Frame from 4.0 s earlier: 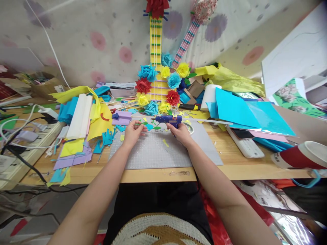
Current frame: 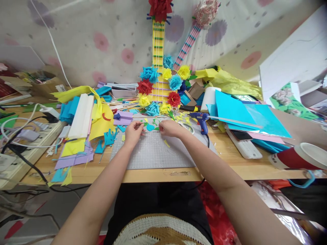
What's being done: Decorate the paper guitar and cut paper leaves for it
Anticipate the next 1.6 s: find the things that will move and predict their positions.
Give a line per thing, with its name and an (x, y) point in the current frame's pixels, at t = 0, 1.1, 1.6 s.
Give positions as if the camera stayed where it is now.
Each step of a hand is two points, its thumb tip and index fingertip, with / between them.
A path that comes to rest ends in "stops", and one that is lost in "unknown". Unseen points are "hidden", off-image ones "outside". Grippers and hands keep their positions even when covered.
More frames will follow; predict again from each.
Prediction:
right hand: (163, 132)/(161, 131) (164, 130)/(158, 128) (166, 125)/(159, 123)

